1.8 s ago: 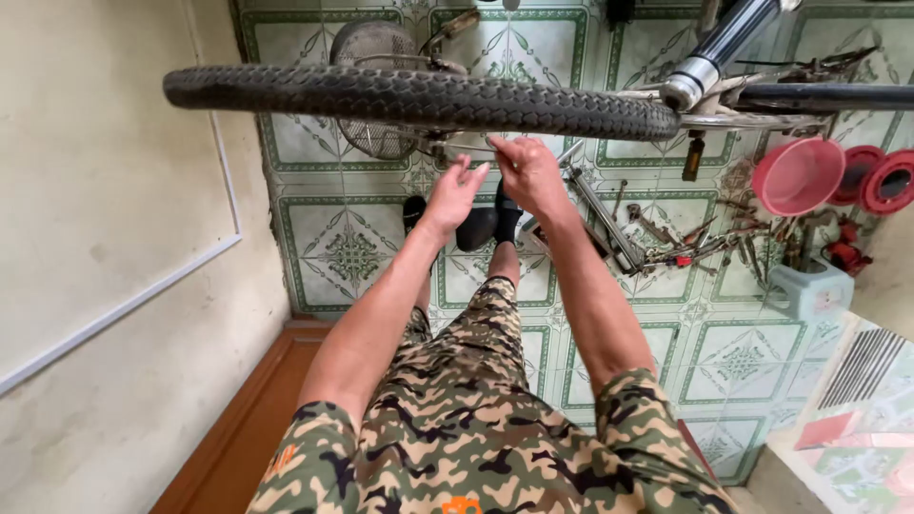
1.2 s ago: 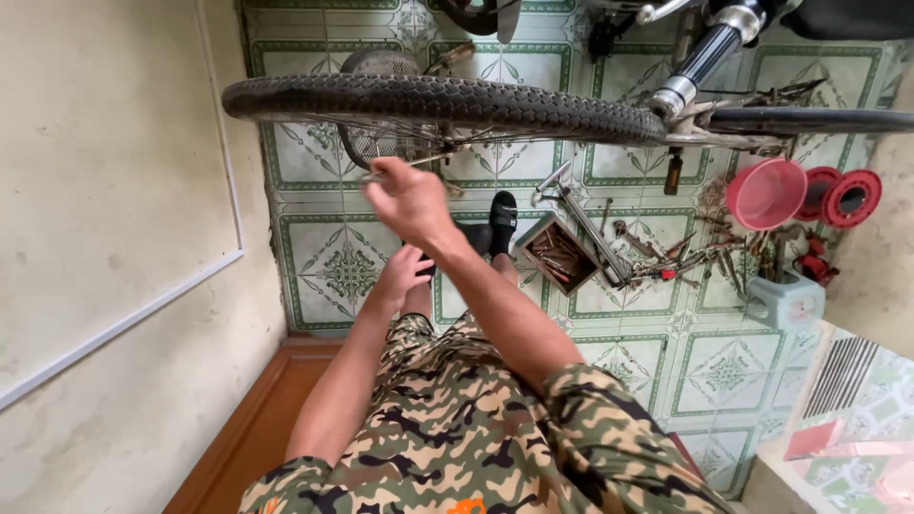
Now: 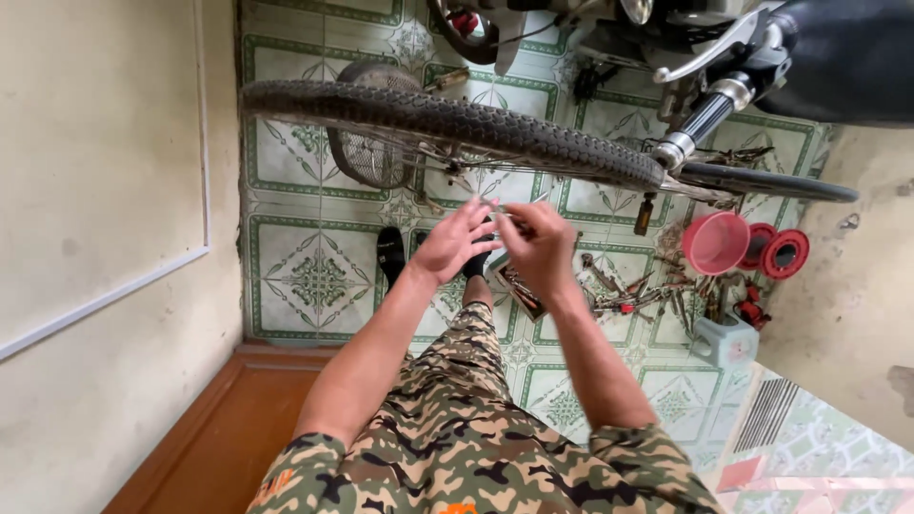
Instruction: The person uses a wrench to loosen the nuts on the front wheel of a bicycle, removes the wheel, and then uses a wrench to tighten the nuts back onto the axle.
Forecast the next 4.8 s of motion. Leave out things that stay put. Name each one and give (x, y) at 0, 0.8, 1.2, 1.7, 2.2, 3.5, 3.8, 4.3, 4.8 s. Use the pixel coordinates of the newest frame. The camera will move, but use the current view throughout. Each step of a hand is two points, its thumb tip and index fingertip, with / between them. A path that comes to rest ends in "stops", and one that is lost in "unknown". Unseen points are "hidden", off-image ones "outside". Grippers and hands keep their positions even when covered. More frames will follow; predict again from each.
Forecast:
silver combination wrench: (488, 198) (490, 191) (481, 202) (449, 211) (483, 212) (487, 54) (445, 103) (438, 120) (445, 129)
left hand: (470, 202)/(492, 198) (359, 282)/(360, 284) (394, 262)/(398, 259) (362, 276)/(363, 271) (397, 249)/(400, 248) (357, 217)/(285, 204) (394, 195)/(292, 177) (406, 180)/(284, 150) (412, 182)/(294, 152)
right hand: (504, 213)/(505, 208) (506, 209)/(496, 199) (490, 220)/(491, 213) (421, 238)/(423, 238) (462, 234)/(460, 233) (531, 62)/(541, 64) (470, 88)/(473, 93) (471, 121)/(470, 113) (482, 131)/(478, 125)

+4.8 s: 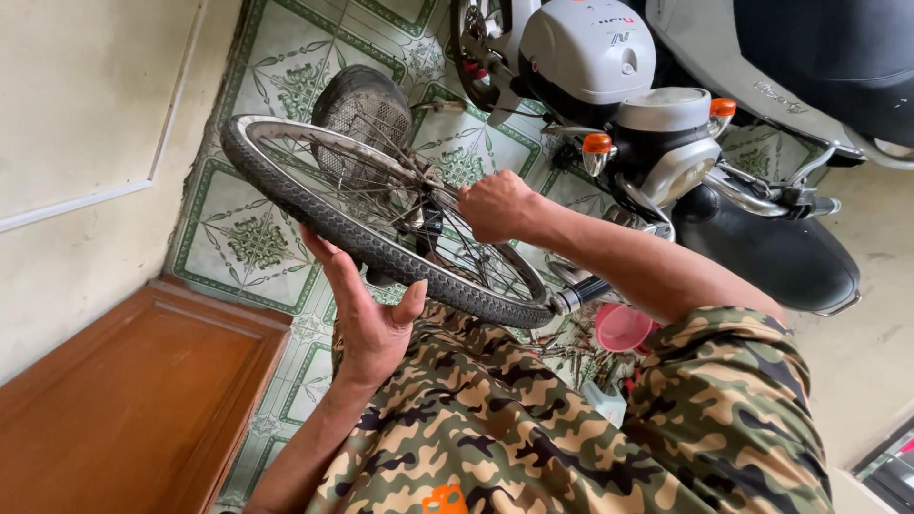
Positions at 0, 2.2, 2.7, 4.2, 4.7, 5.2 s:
silver combination wrench: (450, 190) hidden (438, 513) (387, 370) (408, 363) (417, 359)
left hand: (427, 285)/(334, 247) (394, 305)/(350, 246) (260, 357)/(236, 354) (396, 371)/(385, 373) (416, 366)/(405, 367) (425, 361)/(413, 366)

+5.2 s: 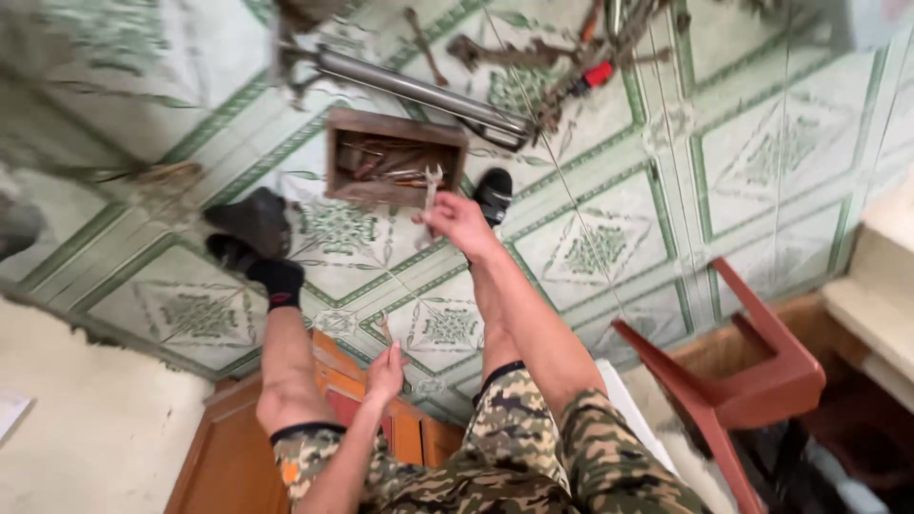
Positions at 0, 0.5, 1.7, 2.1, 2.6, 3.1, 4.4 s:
silver combination wrench: (390, 343) (326, 403) (199, 473) (177, 470) (37, 490) (55, 501) (99, 458)
dark open-ended wrench: (428, 204) outside outside outside hidden hidden outside
left hand: (396, 342)/(400, 346) (318, 403)/(339, 387) (188, 474)/(223, 457) (162, 471)/(202, 449) (32, 503)/(93, 464) (27, 504)/(83, 458) (66, 463)/(120, 427)
right hand: (427, 214)/(425, 202) outside outside outside unknown

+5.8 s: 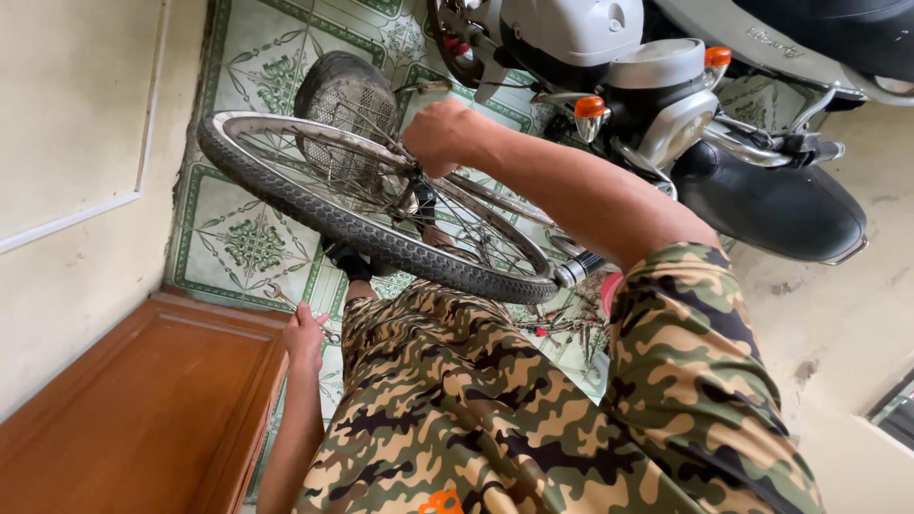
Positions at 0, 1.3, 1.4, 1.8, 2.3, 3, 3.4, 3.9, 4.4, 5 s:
silver combination wrench: (300, 311) (300, 308) (302, 312) (301, 310) (308, 299) (306, 304) (319, 282) (315, 272) (309, 284) (374, 257)
dark open-ended wrench: (410, 157) (428, 176) (431, 181) (408, 145) (396, 141) (377, 134) (409, 140) (429, 169) (448, 194) (436, 146)
left hand: (302, 301)/(310, 303) (301, 301)/(314, 301) (302, 303)/(314, 302) (305, 304)/(316, 305) (310, 294)/(321, 295) (311, 297)/(322, 299) (323, 276)/(332, 278) (320, 263)/(331, 260) (303, 279)/(318, 266) (358, 242)/(368, 249)
right hand: (440, 159)/(442, 158) (454, 184)/(459, 193) (456, 181)/(460, 189) (427, 151)/(426, 143) (406, 171)/(412, 168) (402, 140)/(401, 135) (408, 127)/(418, 114) (412, 169)/(418, 161) (471, 199)/(469, 194) (439, 152)/(442, 150)

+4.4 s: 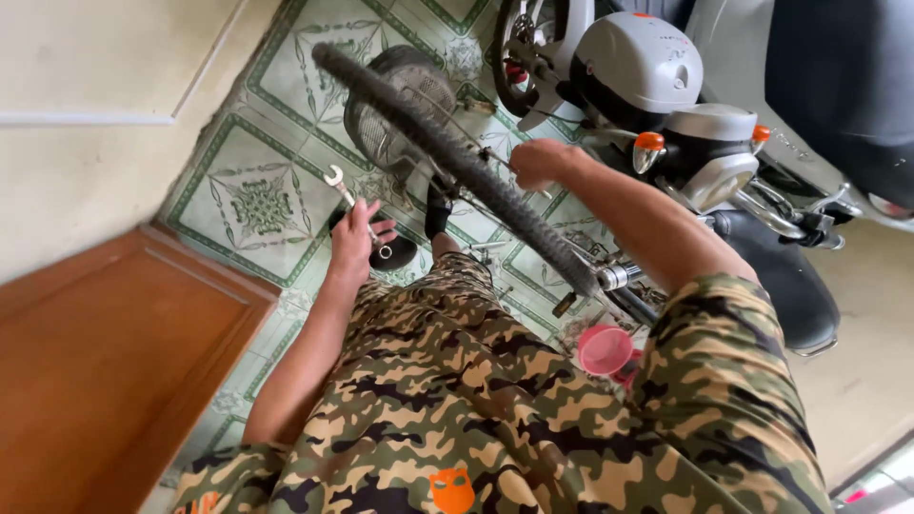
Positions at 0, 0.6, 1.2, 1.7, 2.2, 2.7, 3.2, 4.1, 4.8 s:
silver combination wrench: (357, 211) (419, 211) hidden hidden (389, 246) (377, 234) (376, 238) (376, 238) (384, 244)
dark open-ended wrench: (511, 167) (511, 124) (455, 120) (487, 143) (461, 127) (478, 132) (480, 131) (491, 140) hidden
left hand: (357, 201)/(369, 200) (409, 192)/(415, 202) (401, 182)/(409, 186) (397, 197)/(398, 197) (393, 210)/(397, 220) (382, 216)/(391, 226) (384, 217)/(392, 227) (383, 219)/(390, 228) (391, 225)/(397, 232)
right hand: (532, 176)/(530, 174) (513, 129)/(514, 130) (457, 141)/(470, 145) (515, 154)/(515, 171) (492, 151)/(497, 158) (512, 157)/(515, 165) (513, 151)/(518, 160) (501, 145)/(506, 137) (492, 167)/(493, 165)

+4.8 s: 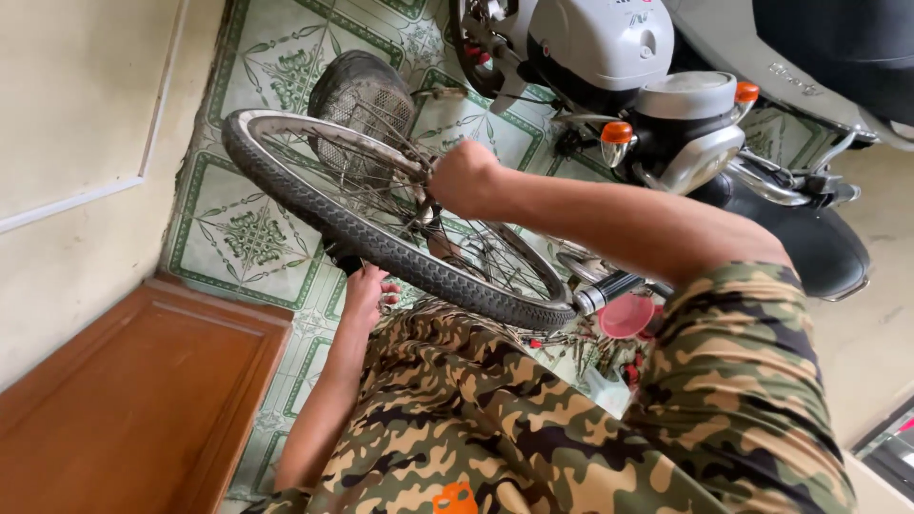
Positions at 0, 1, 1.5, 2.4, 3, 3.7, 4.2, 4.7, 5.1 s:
dark open-ended wrench: hidden (464, 180) hidden hidden hidden (450, 149) (453, 144) stops
left hand: (378, 266)/(386, 269) (370, 258)/(382, 259) (373, 256)/(388, 262) (378, 257)/(388, 263) (373, 255)/(387, 267) (376, 248)/(391, 255) (383, 248)/(395, 252) (391, 250)/(392, 249) (394, 251)/(393, 248)
right hand: (463, 200)/(465, 195) (494, 187)/(500, 190) (456, 150)/(458, 144) (473, 189)/(480, 180) (418, 151)/(430, 139) (434, 168)/(454, 178) (435, 162)/(455, 173) (440, 168)/(458, 179) (440, 161)/(455, 171)

